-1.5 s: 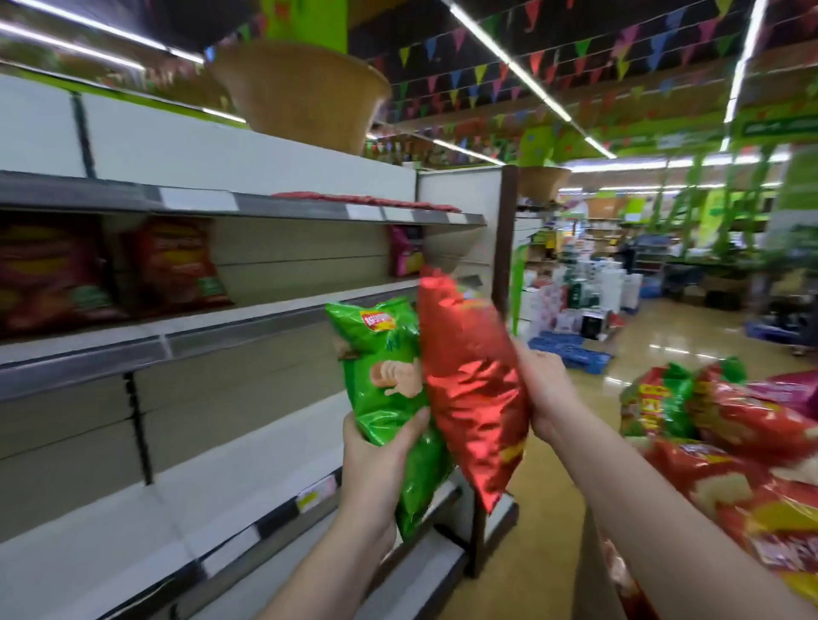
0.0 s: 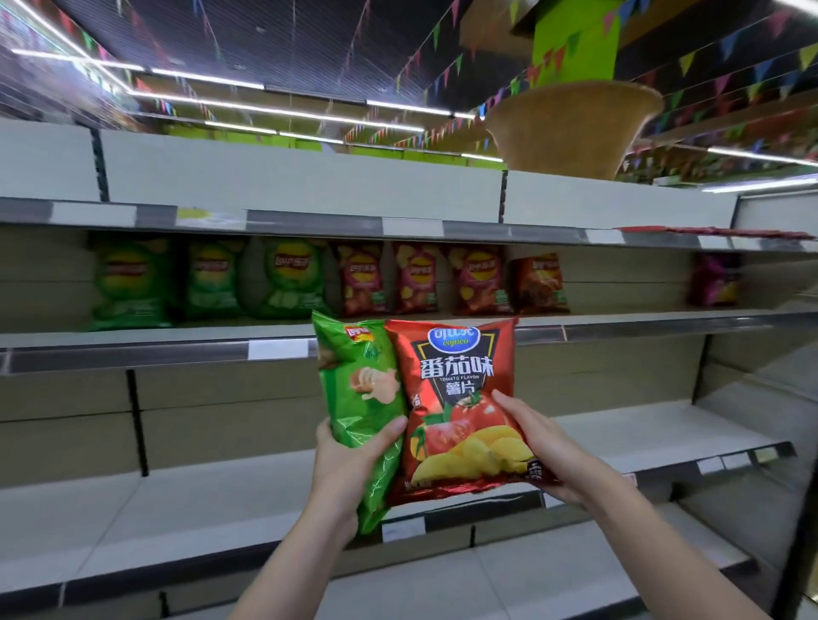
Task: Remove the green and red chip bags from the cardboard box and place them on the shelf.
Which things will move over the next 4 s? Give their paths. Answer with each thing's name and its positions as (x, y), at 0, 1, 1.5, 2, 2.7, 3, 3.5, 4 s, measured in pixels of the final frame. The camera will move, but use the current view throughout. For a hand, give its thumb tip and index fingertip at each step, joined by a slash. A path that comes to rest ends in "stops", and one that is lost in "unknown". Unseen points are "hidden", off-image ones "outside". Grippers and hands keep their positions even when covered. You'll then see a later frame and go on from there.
green Lay's chip bag: (362, 407) (383, 322) (311, 293) (298, 283) stops
red tomato-flavor chip bag: (460, 407) (450, 316) (431, 308) (391, 288) (430, 294) (541, 301) (712, 313) (760, 304)
left hand: (409, 420)/(357, 406) (383, 324)/(373, 325) (330, 273)/(297, 289) (315, 287)/(280, 287) (417, 288)/(413, 289) (527, 298)/(528, 293) (697, 303)/(698, 303) (750, 294)/(747, 295)
right hand: (483, 395)/(472, 400) (445, 324)/(432, 330) (437, 291)/(424, 313) (399, 277)/(390, 292) (442, 284)/(427, 297) (554, 288)/(536, 304) (727, 292)/(707, 312) (776, 286)/(761, 307)

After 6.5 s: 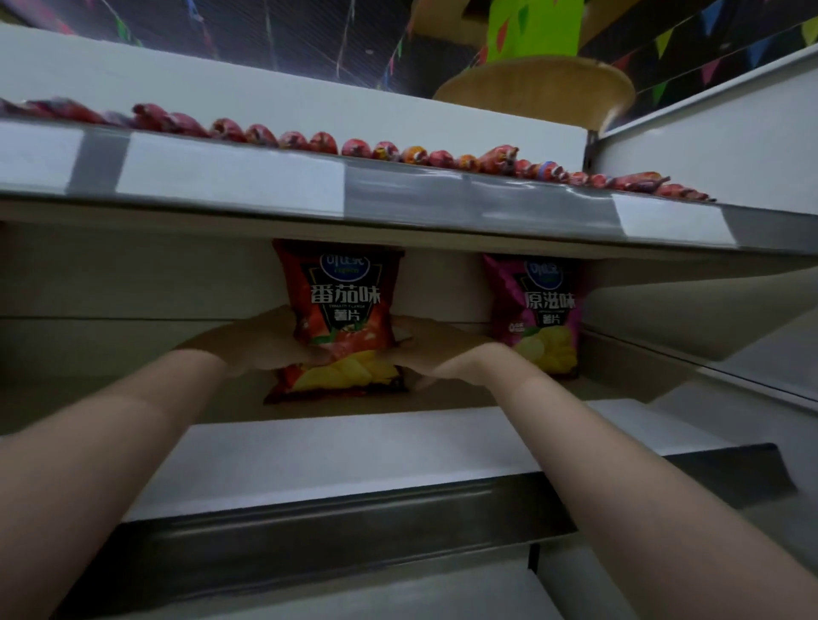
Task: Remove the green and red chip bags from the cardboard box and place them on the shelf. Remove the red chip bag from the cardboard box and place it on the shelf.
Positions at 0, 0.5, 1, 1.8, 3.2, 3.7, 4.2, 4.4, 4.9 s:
red tomato-flavor chip bag: (340, 322) (294, 317) (118, 324) hidden hidden hidden hidden hidden hidden
right hand: (367, 352)/(381, 328) (350, 341)/(359, 321) outside unknown

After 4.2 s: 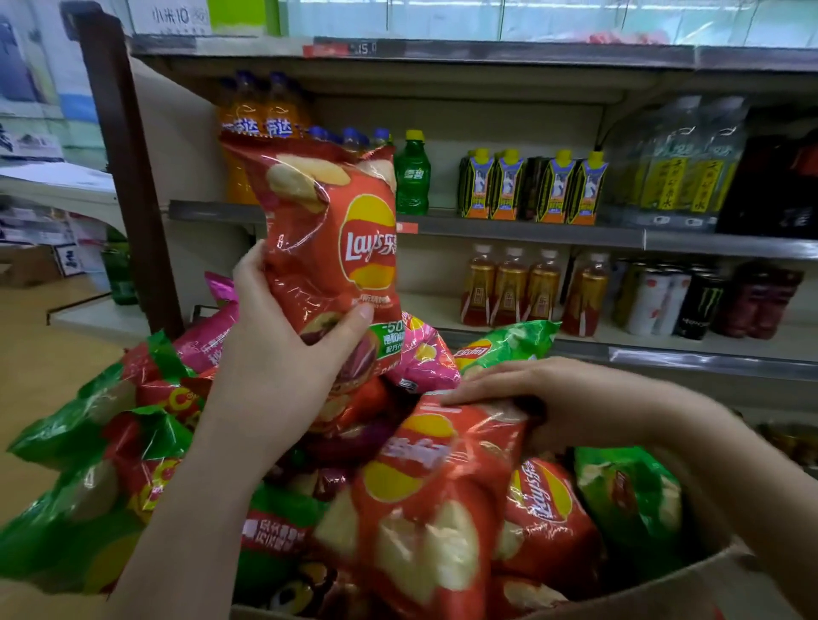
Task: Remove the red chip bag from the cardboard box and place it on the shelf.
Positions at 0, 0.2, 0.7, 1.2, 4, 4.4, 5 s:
red Lay's chip bag: (335, 268) (350, 259) (536, 276) outside hidden hidden hidden
red Lay's chip bag: (428, 499) (531, 468) (721, 294) outside hidden hidden hidden
left hand: (375, 297)/(279, 225) (387, 306)/(294, 229) (602, 310)/(501, 279) outside unknown
right hand: (510, 457)/(431, 391) (613, 440)/(540, 354) (736, 365)/(758, 297) outside unknown

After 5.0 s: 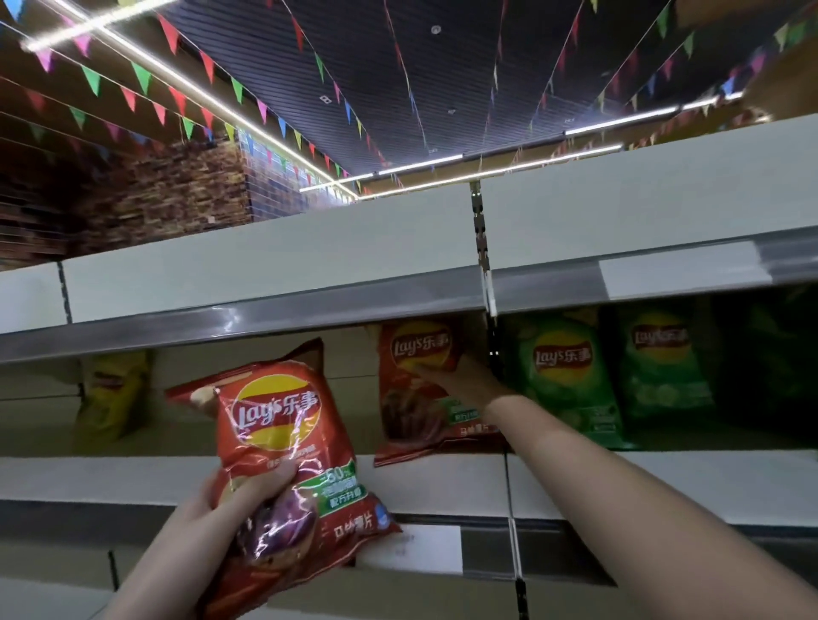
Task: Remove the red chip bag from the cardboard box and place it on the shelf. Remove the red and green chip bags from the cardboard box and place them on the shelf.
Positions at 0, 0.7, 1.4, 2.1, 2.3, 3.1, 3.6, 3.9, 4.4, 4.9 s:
red Lay's chip bag: (291, 473) (267, 427) (336, 407) (344, 377) (319, 377) (319, 387) hidden hidden hidden hidden
red Lay's chip bag: (428, 387) (427, 383) (425, 376) (421, 374) (420, 372) (411, 379) hidden hidden hidden hidden
left hand: (325, 491)/(306, 456) (296, 434)/(304, 438) (349, 407)/(342, 414) (362, 394)/(320, 352) (367, 396)/(324, 355) (387, 397)/(379, 398) unknown
right hand: (406, 366)/(431, 353) (432, 382)/(483, 350) (407, 417)/(422, 386) (400, 420)/(412, 363) (400, 417)/(415, 368) (478, 434)/(479, 386) unknown

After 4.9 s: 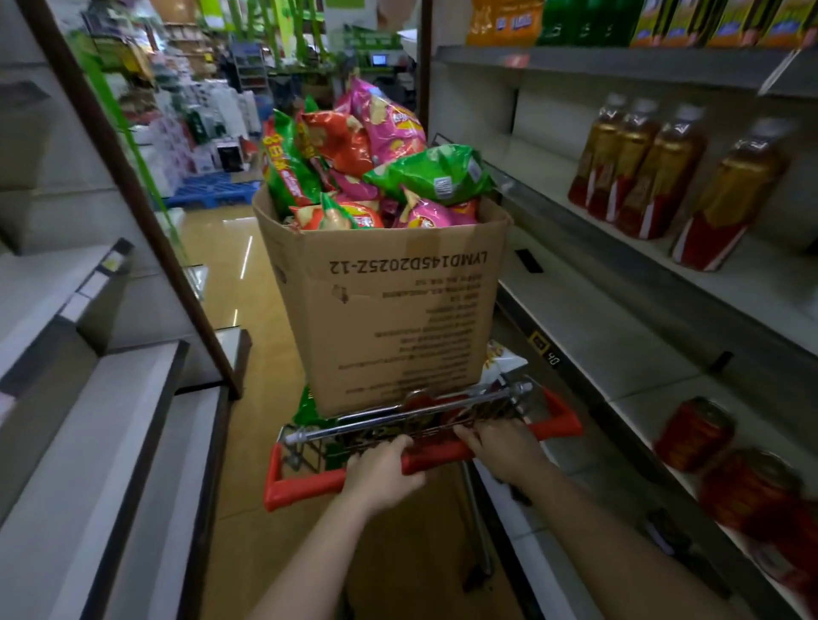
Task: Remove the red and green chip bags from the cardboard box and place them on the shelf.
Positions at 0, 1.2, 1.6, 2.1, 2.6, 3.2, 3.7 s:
red-handled shopping cart: (422, 441) (451, 418) (451, 414) (430, 408) hidden hidden hidden
cardboard box of chip bags: (386, 294) (411, 293) (435, 285) (465, 303) stops
red Lay's chip bag: (339, 141) (339, 141) (339, 141) (339, 141) (339, 141) (390, 125) (289, 73)
left hand: (428, 472)/(416, 442) (472, 445)/(446, 433) (468, 442)/(448, 421) (363, 308)/(364, 312) (254, 136)/(261, 140) (232, 127)/(239, 133) (227, 53)/(255, 57)
right hand: (456, 425)/(477, 440) (514, 427)/(484, 404) (502, 425)/(491, 404) (357, 320)/(363, 321) (335, 97)/(334, 101) (362, 96)/(380, 100) outside

